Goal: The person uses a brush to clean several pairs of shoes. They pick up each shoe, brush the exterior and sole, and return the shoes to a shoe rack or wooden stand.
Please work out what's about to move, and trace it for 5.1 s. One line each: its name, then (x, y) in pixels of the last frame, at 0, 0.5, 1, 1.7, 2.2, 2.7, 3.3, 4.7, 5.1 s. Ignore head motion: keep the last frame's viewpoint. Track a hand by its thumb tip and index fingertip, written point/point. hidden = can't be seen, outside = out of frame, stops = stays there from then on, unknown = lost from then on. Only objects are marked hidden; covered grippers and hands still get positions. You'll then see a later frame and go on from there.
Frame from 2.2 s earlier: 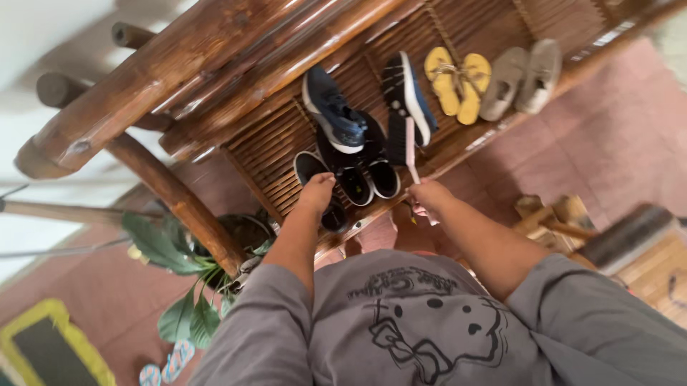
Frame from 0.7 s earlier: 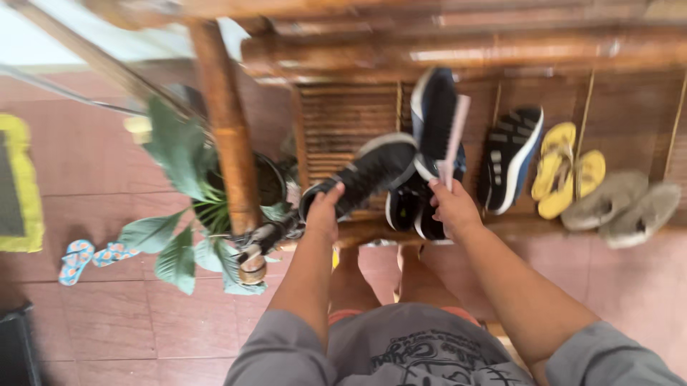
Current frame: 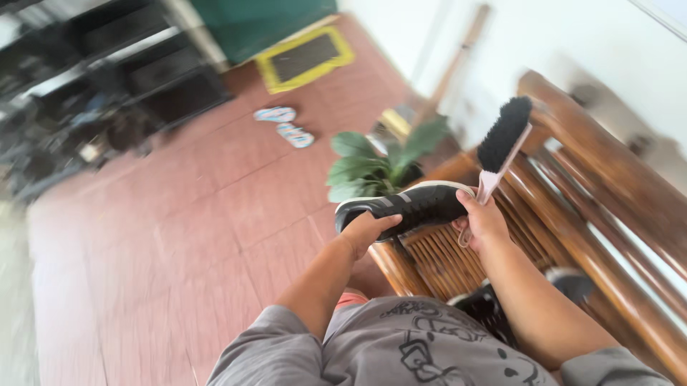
black sneaker with white sole and grey stripes: (405, 209) (308, 249) (220, 240) (162, 217) (175, 228) (154, 214) (147, 203) (177, 181) (160, 186)
pink hand brush with black bristles: (500, 153) (347, 160) (223, 156) (181, 138) (191, 201) (180, 166) (177, 147) (149, 90) (142, 81)
left hand: (398, 217)/(395, 219) (291, 259)/(292, 264) (200, 245)/(214, 245) (146, 241)/(162, 230) (171, 225)/(182, 226) (175, 221)/(177, 227) (135, 237)/(148, 214) (147, 229)/(191, 202) (111, 222)/(168, 183)
right hand: (460, 193)/(466, 190) (343, 210)/(348, 205) (245, 190)/(249, 181) (230, 164)/(230, 165) (239, 180)/(239, 176) (215, 171)/(220, 169) (232, 165)/(235, 164) (169, 138)/(176, 131) (168, 135)/(175, 131)

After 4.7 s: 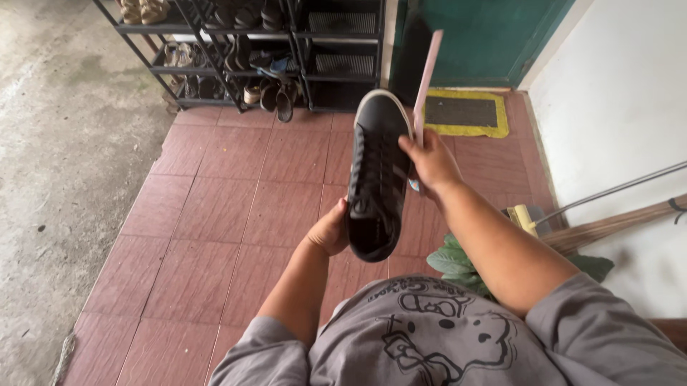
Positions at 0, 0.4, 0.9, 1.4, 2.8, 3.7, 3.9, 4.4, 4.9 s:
black sneaker with white sole and grey stripes: (379, 174) (367, 170) (335, 175) (286, 177) (378, 178) (361, 180) (354, 187) (322, 178) (325, 197)
pink hand brush with black bristles: (420, 91) (421, 81) (395, 125) (378, 158) (436, 113) (425, 125) (359, 142) (344, 197) (357, 186)
left hand: (339, 199)/(372, 195) (323, 175)/(380, 176) (301, 179)/(336, 174) (271, 179)/(284, 175) (334, 189)/(342, 192) (343, 195)/(352, 183) (338, 197)/(347, 185) (314, 201)/(319, 193) (315, 209)/(316, 194)
right hand: (402, 138)/(405, 132) (402, 134)/(405, 132) (416, 154)/(417, 157) (397, 189)/(401, 186) (403, 155)/(407, 152) (415, 166)/(416, 165) (398, 191)/(393, 174) (398, 206)/(389, 190) (397, 205)/(381, 188)

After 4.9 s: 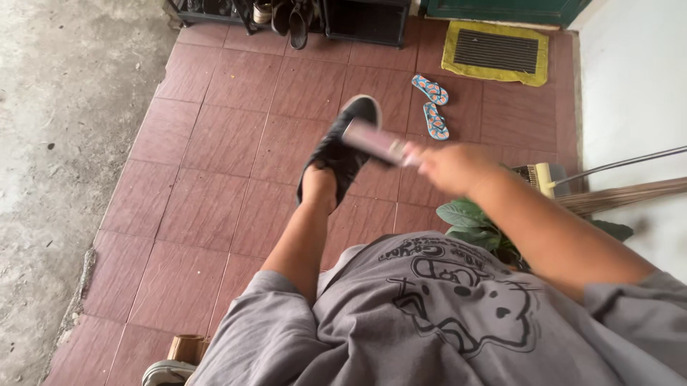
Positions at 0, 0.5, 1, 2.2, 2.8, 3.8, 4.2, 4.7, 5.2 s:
black sneaker with white sole and grey stripes: (340, 152) (340, 152) (338, 154) (349, 144) (319, 123) (376, 96) (380, 88) (360, 134) (336, 164)
pink hand brush with black bristles: (376, 145) (360, 165) (372, 158) (387, 108) (375, 113) (422, 103) (428, 95) (404, 124) (391, 152)
left hand: (329, 165)/(331, 148) (331, 170)/(335, 158) (331, 164)/(334, 155) (311, 151)/(331, 140) (266, 141)/(308, 121) (357, 114)/(379, 110) (374, 132)/(372, 125) (357, 119)/(345, 120) (332, 139)/(325, 137)
right hand: (417, 169)/(402, 148) (413, 175)/(407, 159) (412, 188)/(403, 168) (411, 165)/(410, 143) (411, 159)/(409, 141) (426, 134)/(413, 150) (449, 139)/(422, 149) (426, 147)/(408, 169) (456, 170)/(444, 144)

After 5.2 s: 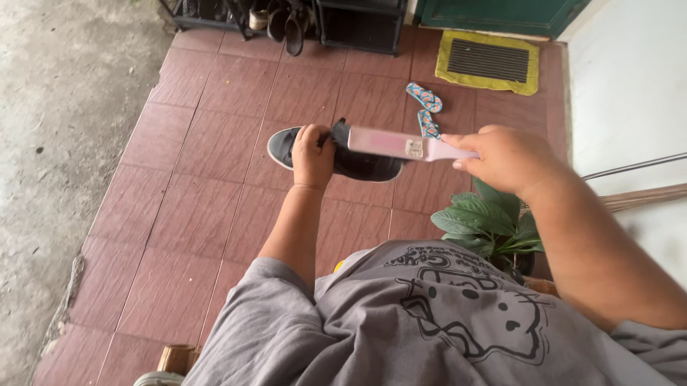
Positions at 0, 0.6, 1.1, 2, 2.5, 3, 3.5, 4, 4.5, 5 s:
black sneaker with white sole and grey stripes: (338, 157) (362, 158) (353, 141) (326, 132) (326, 119) (320, 93) (338, 86) (311, 108) (306, 101) (255, 128)
pink hand brush with black bristles: (394, 145) (404, 168) (394, 168) (367, 144) (373, 155) (360, 161) (362, 156) (404, 159) (401, 83) (389, 121)
left hand: (334, 131)/(327, 129) (403, 149)/(391, 149) (321, 125)/(348, 122) (300, 115)/(328, 116) (301, 110)/(309, 105) (308, 88)/(304, 77) (325, 93)/(322, 61) (329, 134)/(320, 84) (334, 130)/(307, 84) (220, 135)/(258, 104)
right hand: (458, 163)/(447, 138) (405, 177)/(411, 159) (403, 176)/(397, 173) (395, 166)/(380, 143) (391, 181)/(381, 164) (404, 182)/(385, 171) (401, 195)/(385, 173) (429, 177)/(424, 161) (401, 136)/(398, 124) (441, 164)/(433, 156)

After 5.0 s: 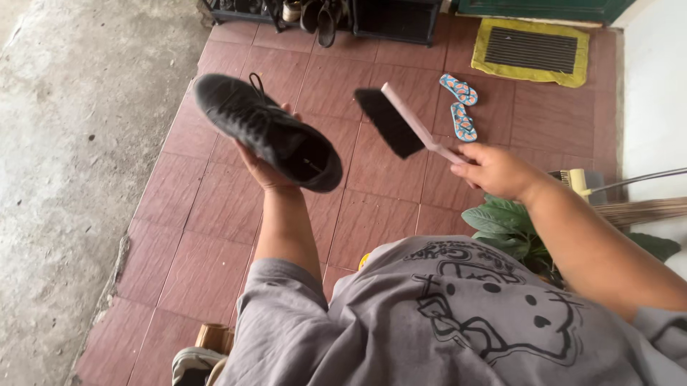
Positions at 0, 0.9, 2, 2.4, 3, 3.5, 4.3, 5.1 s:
black sneaker with white sole and grey stripes: (268, 133) (314, 131) (413, 140) (411, 158) (412, 163) (352, 164) (334, 177) (366, 152)
pink hand brush with black bristles: (403, 123) (377, 178) (454, 105) (448, 114) (446, 120) (425, 113) (380, 186) (409, 175)
left hand: (236, 141)/(272, 110) (291, 127)/(307, 115) (397, 141)/(393, 129) (404, 129)/(399, 132) (400, 135)/(399, 130) (363, 132)/(351, 136) (359, 154)/(351, 158) (416, 153)/(409, 152)
right hand: (456, 167)/(449, 159) (426, 195)/(415, 176) (455, 157)/(419, 166) (454, 161)/(413, 175) (454, 166)/(418, 181) (461, 168)/(454, 165) (434, 197)/(423, 178) (406, 179)/(408, 175)

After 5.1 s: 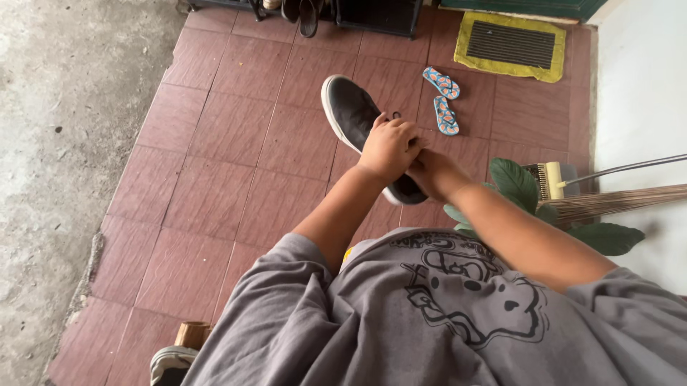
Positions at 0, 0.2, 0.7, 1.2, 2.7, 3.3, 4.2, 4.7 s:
black sneaker with white sole and grey stripes: (370, 137) (379, 140) (369, 126) (366, 125) (388, 92) (388, 132) (344, 94) (346, 109)
pink hand brush with black bristles: (412, 161) (418, 159) (408, 156) (403, 156) (387, 177) (379, 185) (446, 59) (425, 92)
left hand: (421, 139)/(414, 138) (372, 108)/(356, 94) (335, 103)/(368, 111) (344, 103)/(350, 103) (349, 122)/(347, 112) (354, 141)/(345, 130) (339, 132)/(303, 89) (342, 140)/(310, 91)
right hand: (409, 165)/(410, 162) (416, 162)/(408, 161) (406, 167)/(402, 153) (402, 162)/(396, 165) (433, 191)/(405, 185) (416, 197)/(397, 181) (449, 126)/(458, 108) (430, 145)/(436, 121)

